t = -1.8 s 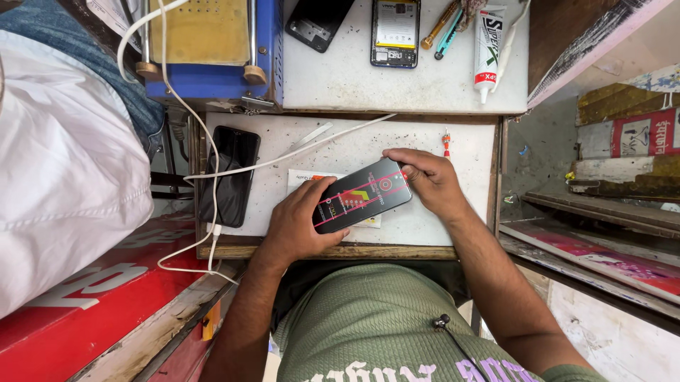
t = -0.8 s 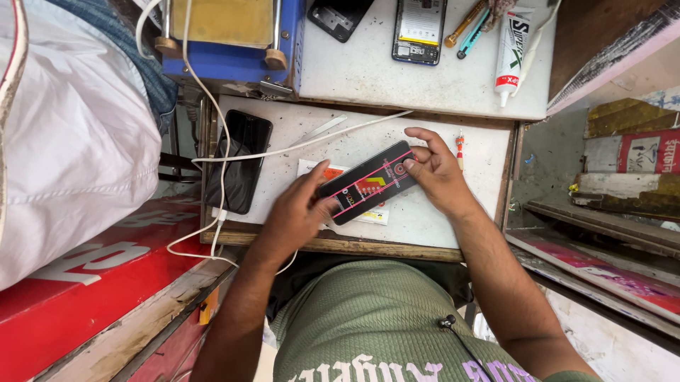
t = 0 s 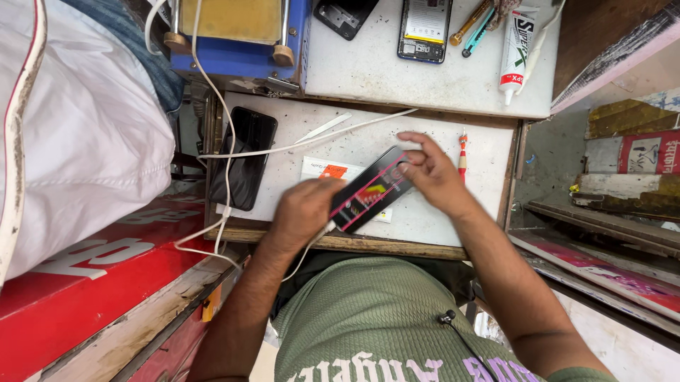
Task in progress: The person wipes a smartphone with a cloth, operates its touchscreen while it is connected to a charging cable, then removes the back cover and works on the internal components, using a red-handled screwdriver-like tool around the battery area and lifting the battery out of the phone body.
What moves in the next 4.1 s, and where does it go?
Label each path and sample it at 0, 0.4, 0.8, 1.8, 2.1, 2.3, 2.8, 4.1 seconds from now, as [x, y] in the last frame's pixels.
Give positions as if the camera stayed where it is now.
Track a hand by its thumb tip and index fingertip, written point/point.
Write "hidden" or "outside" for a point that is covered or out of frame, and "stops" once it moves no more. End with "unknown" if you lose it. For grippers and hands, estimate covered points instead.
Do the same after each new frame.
black phone with pink-striped screen protector: [372, 190] [379, 175] [380, 178] [263, 157] stops
white and orange screen protector packet: [331, 175] [331, 175] [331, 175] [331, 175] [355, 194] [348, 174] [331, 169] [330, 178]
opened phone with exposed battery: [425, 23] [425, 23] [425, 23] [425, 23] [425, 23] [423, 23] [423, 23] [379, 192]
white charging cable: [229, 261] [229, 261] [229, 261] [197, 291] [212, 275] stops
left hand: [335, 184]/[343, 174] [371, 211]/[365, 162] [370, 210]/[361, 170] [273, 179]/[245, 150] [349, 222]/[348, 175] [345, 206]/[329, 159] [329, 194]/[307, 157] [376, 127]/[373, 126]
right hand: [396, 160]/[393, 128] [421, 138]/[411, 130] [451, 124]/[421, 146] [419, 124]/[424, 101] [385, 65]/[409, 12] [384, 59]/outside [388, 52]/outside [414, 186]/[415, 164]

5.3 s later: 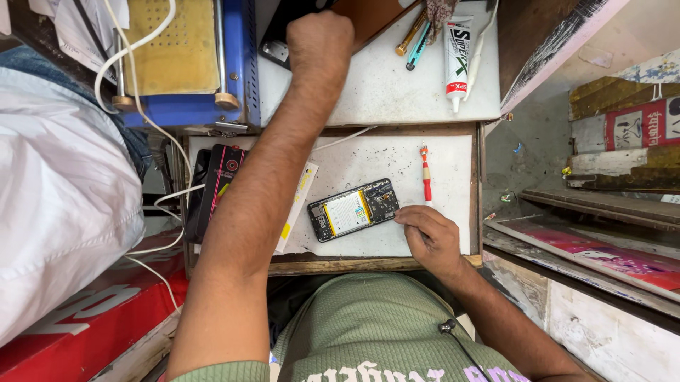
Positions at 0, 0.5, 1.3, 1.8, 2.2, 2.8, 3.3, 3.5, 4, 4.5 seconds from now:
white and orange screen protector packet: [296, 204] [296, 204] [296, 204] [296, 204] [296, 204] [274, 189] [272, 199] stops
black phone back cover: [283, 34] [283, 34] [303, 7] [316, 103] [362, 169] [368, 168] stops
red-handled screwdriver: [426, 175] [426, 175] [426, 175] [426, 175] [426, 175] [437, 176] [393, 257] [380, 254] [310, 212] [290, 220]
left hand: [334, 38]/[332, 40] [339, 59]/[334, 38] [325, 21]/outside [325, 133]/[298, 104] [345, 194]/[345, 155] [300, 191]/[294, 175] [375, 260]/[372, 239] [368, 256]/[368, 240] [313, 223]/[304, 210] [302, 225]/[294, 216]
right hand: [406, 215]/[393, 211] [403, 213]/[389, 209] [410, 211]/[397, 208] [390, 227]/[388, 187] [386, 236]/[388, 206] [446, 200]/[443, 179] [423, 242]/[418, 240] [408, 240]/[405, 233] [414, 213]/[411, 199] [420, 208]/[415, 198]

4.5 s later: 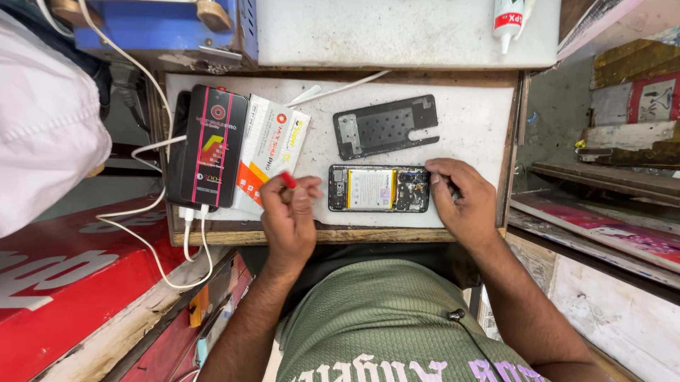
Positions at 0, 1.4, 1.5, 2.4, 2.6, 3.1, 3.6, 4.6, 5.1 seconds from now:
red-handled screwdriver: [292, 184] [299, 165] [295, 166] [350, 145] [354, 141] [355, 139] [363, 188] [382, 178] [384, 160]
left hand: [303, 190]/[294, 181] [303, 165]/[260, 146] [302, 165]/[260, 145] [353, 149]/[330, 117] [356, 144]/[335, 109] [357, 145]/[334, 112] [366, 194]/[342, 154] [379, 186]/[359, 146] [382, 169]/[360, 127]

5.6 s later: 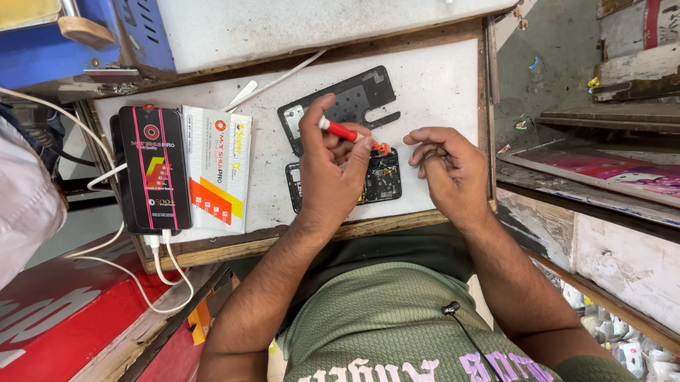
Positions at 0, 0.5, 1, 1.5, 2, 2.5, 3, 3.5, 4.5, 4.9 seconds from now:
red-handled screwdriver: [352, 136] [331, 138] [348, 137] [349, 138] [348, 140] [358, 144] hidden hidden hidden hidden
left hand: [364, 141]/[331, 99] [346, 137]/[308, 101] [358, 139]/[327, 100] [359, 143]/[329, 103] [361, 145]/[329, 107] [373, 148]/[351, 110] [394, 161]/[434, 133] [399, 156]/[433, 124] [395, 157]/[437, 131] [404, 156]/[441, 134]
right hand: [434, 154]/[416, 135] [430, 155]/[412, 138] [432, 155]/[412, 138] [432, 154]/[412, 138] [431, 154]/[411, 138] [429, 153]/[409, 137] [431, 152]/[414, 140] [429, 150]/[421, 119] stops

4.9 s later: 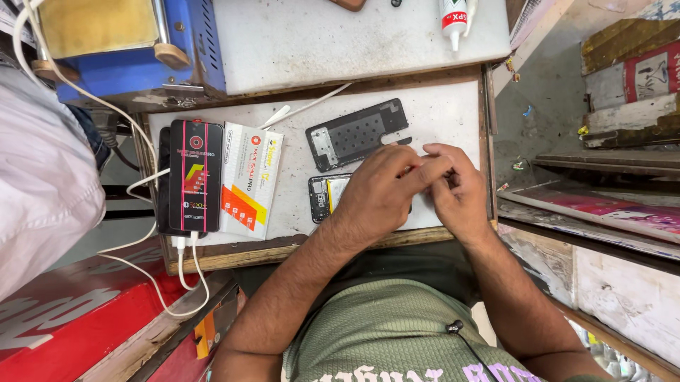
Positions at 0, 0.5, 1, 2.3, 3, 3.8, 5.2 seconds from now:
red-handled screwdriver: hidden [293, 139] [307, 159] [334, 188] [350, 184] [355, 184] hidden
left hand: [412, 178]/[447, 158] [315, 140]/[279, 109] [321, 158]/[277, 127] [347, 193]/[312, 158] [364, 189]/[329, 153] [370, 188]/[334, 153] [397, 206]/[426, 195]
right hand: [435, 173]/[430, 148] [436, 178]/[424, 153] [435, 178]/[421, 158] [437, 178]/[420, 162] stops

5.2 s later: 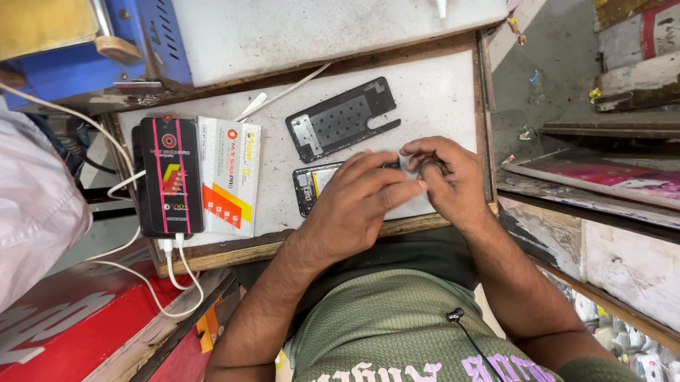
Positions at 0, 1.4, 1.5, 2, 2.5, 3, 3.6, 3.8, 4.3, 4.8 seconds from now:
red-handled screwdriver: hidden [387, 185] [397, 189] [388, 184] [292, 150] [295, 142] [322, 128] [317, 133] [316, 172] [341, 196]
left hand: [390, 193]/[419, 181] [393, 195]/[422, 184] [393, 200]/[424, 187] [387, 192]/[417, 179] [304, 154]/[265, 132] [304, 146]/[268, 122] [331, 132]/[307, 108] [328, 139]/[296, 113] [329, 175]/[294, 147] [350, 201]/[323, 174]

